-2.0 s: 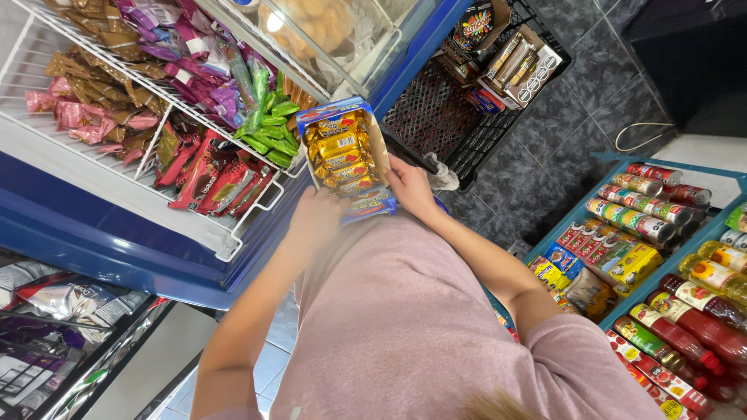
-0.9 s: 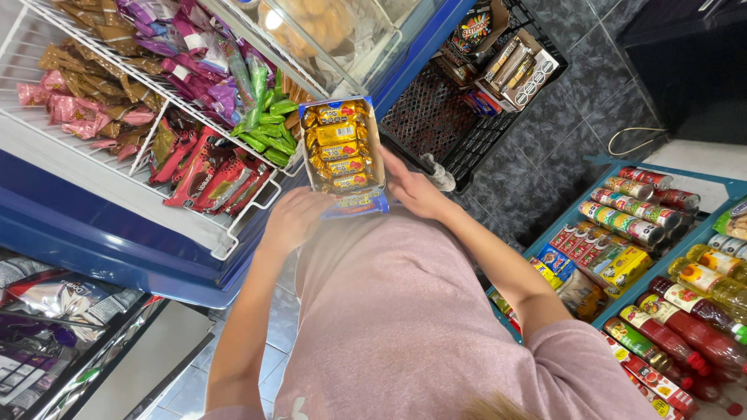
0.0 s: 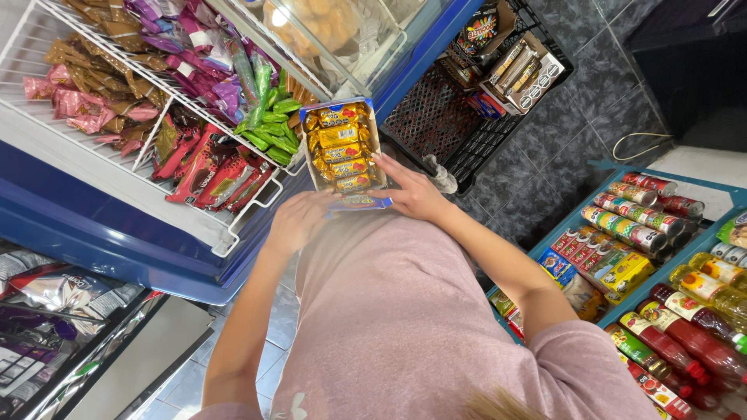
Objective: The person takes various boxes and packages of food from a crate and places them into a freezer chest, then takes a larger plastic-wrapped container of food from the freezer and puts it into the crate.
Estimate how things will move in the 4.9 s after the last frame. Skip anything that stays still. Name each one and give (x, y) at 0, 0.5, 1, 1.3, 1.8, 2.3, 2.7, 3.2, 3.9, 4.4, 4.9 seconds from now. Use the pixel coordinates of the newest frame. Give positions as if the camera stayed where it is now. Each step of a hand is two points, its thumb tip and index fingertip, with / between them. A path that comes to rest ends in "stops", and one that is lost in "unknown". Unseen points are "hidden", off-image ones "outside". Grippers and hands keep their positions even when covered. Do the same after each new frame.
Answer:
blue display box of gold-wrapped candy bars: (343, 152) (344, 153) (343, 155) (345, 157) (342, 154) (303, 158) (288, 149) (305, 168) (339, 180) (357, 181) (372, 178)
left hand: (335, 220)/(334, 211) (336, 223)/(339, 206) (332, 217)/(332, 212) (333, 222)/(333, 223) (304, 217)/(287, 188) (273, 199)/(262, 176) (261, 196)/(268, 183) (271, 196)/(259, 181) (297, 154)/(295, 138) (341, 147)/(338, 130) (312, 108)/(327, 96)
right hand: (383, 214)/(369, 200) (381, 208)/(372, 200) (381, 211)/(372, 204) (377, 207)/(371, 203) (374, 209)/(369, 201) (291, 225)/(289, 213) (331, 156)/(323, 115) (341, 171)/(355, 158) (434, 154)/(373, 185) (389, 166)/(366, 172) (416, 172)/(386, 183)

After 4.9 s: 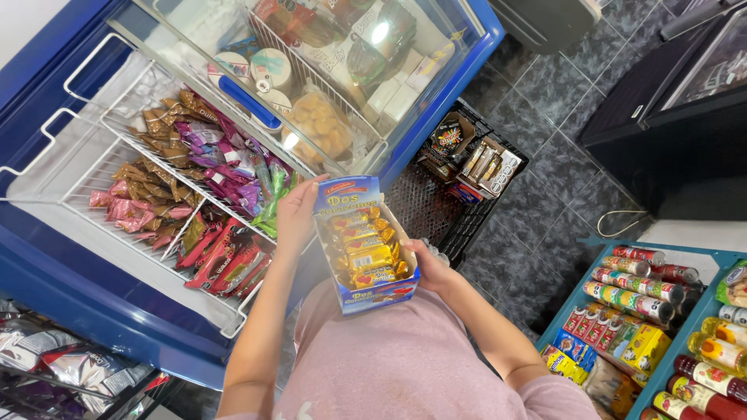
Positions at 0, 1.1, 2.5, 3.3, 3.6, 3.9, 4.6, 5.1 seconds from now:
blue display box of gold-wrapped candy bars: (365, 246) (384, 252) (430, 197) (406, 209) (406, 210) (416, 201) (410, 210) (398, 219)
brown and white box of chocolate bars: (490, 167) (490, 167) (490, 167) (490, 167) (488, 165) (491, 162) (489, 150) (483, 157)
left hand: (317, 193)/(328, 184) (350, 207)/(353, 191) (423, 203)/(415, 193) (393, 213)/(394, 208) (394, 213)/(398, 212) (407, 227)/(405, 201) (401, 231)/(398, 212) (379, 218)/(381, 216)
right hand: (402, 240)/(378, 252) (418, 252)/(396, 263) (484, 182)/(465, 181) (453, 155)/(461, 140) (494, 164)/(515, 173) (465, 155)/(476, 152) (474, 154)/(479, 146) (489, 164)/(489, 179)

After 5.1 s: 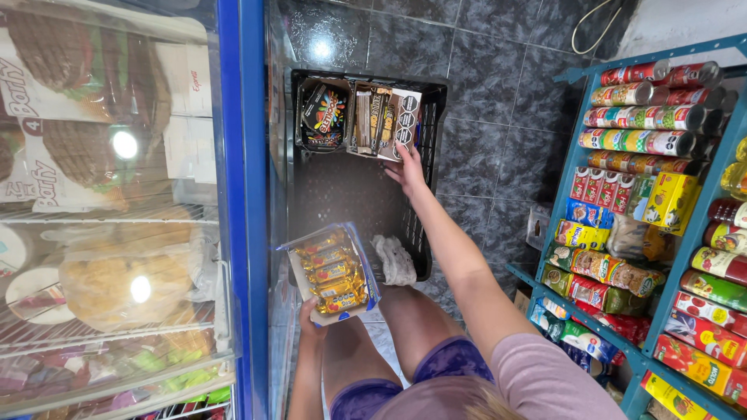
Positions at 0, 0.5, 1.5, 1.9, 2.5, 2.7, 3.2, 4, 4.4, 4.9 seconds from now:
blue display box of gold-wrapped candy bars: (330, 274) (334, 281) (337, 285) (336, 286) (338, 280) (345, 252) (318, 274) (337, 309) (343, 313) (336, 312)
brown and white box of chocolate bars: (384, 123) (395, 159) (366, 201) (366, 201) (366, 201) (366, 201) (371, 199) (401, 205) (406, 181) (399, 176)
blue and red candy carton with white barcode side: (399, 111) (399, 111) (394, 128) (381, 129) (358, 129) (363, 128) stops
left hand: (306, 301)/(310, 282) (318, 304)/(324, 283) (323, 311)/(327, 288) (321, 311)/(325, 286) (324, 304)/(327, 282) (330, 278)/(326, 254) (303, 302)/(298, 270) (322, 334)/(327, 308) stops
right hand: (396, 138)/(410, 143) (415, 184)/(425, 178) (406, 158)/(402, 161) (387, 160)/(397, 161) (366, 168)/(373, 142) (363, 170)/(378, 132) (376, 216)/(402, 199) (407, 227)/(425, 217) (404, 203)/(420, 200) (401, 199)/(423, 193)

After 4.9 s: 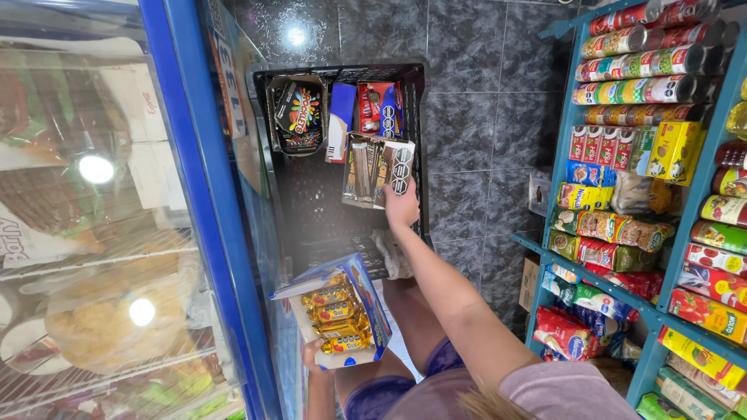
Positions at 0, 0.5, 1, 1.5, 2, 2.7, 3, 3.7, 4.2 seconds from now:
blue display box of gold-wrapped candy bars: (335, 315) (336, 313) (331, 307) (339, 299) (343, 219) (377, 126) (382, 98) stops
brown and white box of chocolate bars: (378, 171) (380, 139) (377, 112) (379, 113) (375, 133) stops
white cleaning rag: (391, 254) (391, 254) (391, 254) (391, 254) (391, 254) (391, 254) (391, 254) (397, 259) (355, 295)
left hand: (320, 342)/(325, 315) (324, 338)/(330, 313) (317, 336)/(320, 309) (325, 326)/(333, 302) (332, 257)/(321, 224) (280, 274)/(253, 256) (271, 285)/(255, 262) (284, 286)/(277, 271) (293, 302)/(285, 287)
right hand: (388, 191)/(410, 181) (387, 159)/(412, 146) (387, 119)/(418, 110) (364, 161)/(372, 132) (388, 196)/(368, 187) (393, 160)/(394, 142) (379, 134)/(381, 125) (363, 233)/(377, 218) (376, 290)/(359, 269)

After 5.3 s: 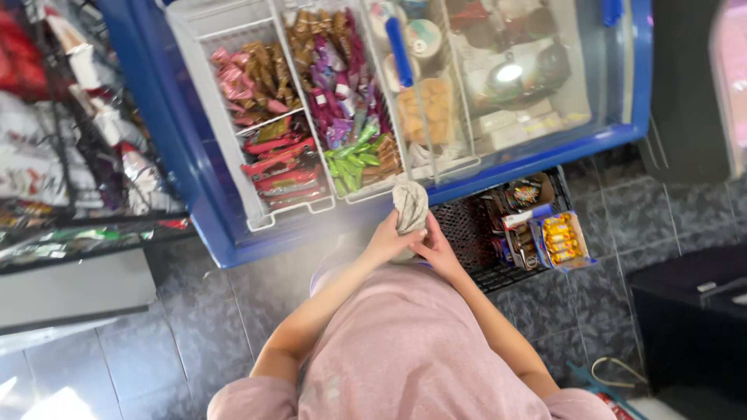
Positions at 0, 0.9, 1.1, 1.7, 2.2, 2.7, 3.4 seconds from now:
white cleaning rag: (410, 208) (214, 273) (207, 269) (222, 224) (219, 233) (213, 229) (221, 224)
left hand: (430, 238)/(406, 213) (230, 276)/(216, 279) (198, 301)/(179, 299) (242, 246)/(230, 226) (253, 237)/(253, 236) (283, 239)/(275, 225) (284, 234)/(277, 221)
right hand: (409, 248)/(423, 208) (359, 222)/(354, 215) (357, 221)/(352, 215) (333, 222)/(329, 213) (332, 217)/(332, 212) (339, 169)/(346, 162) (339, 143)/(337, 165)

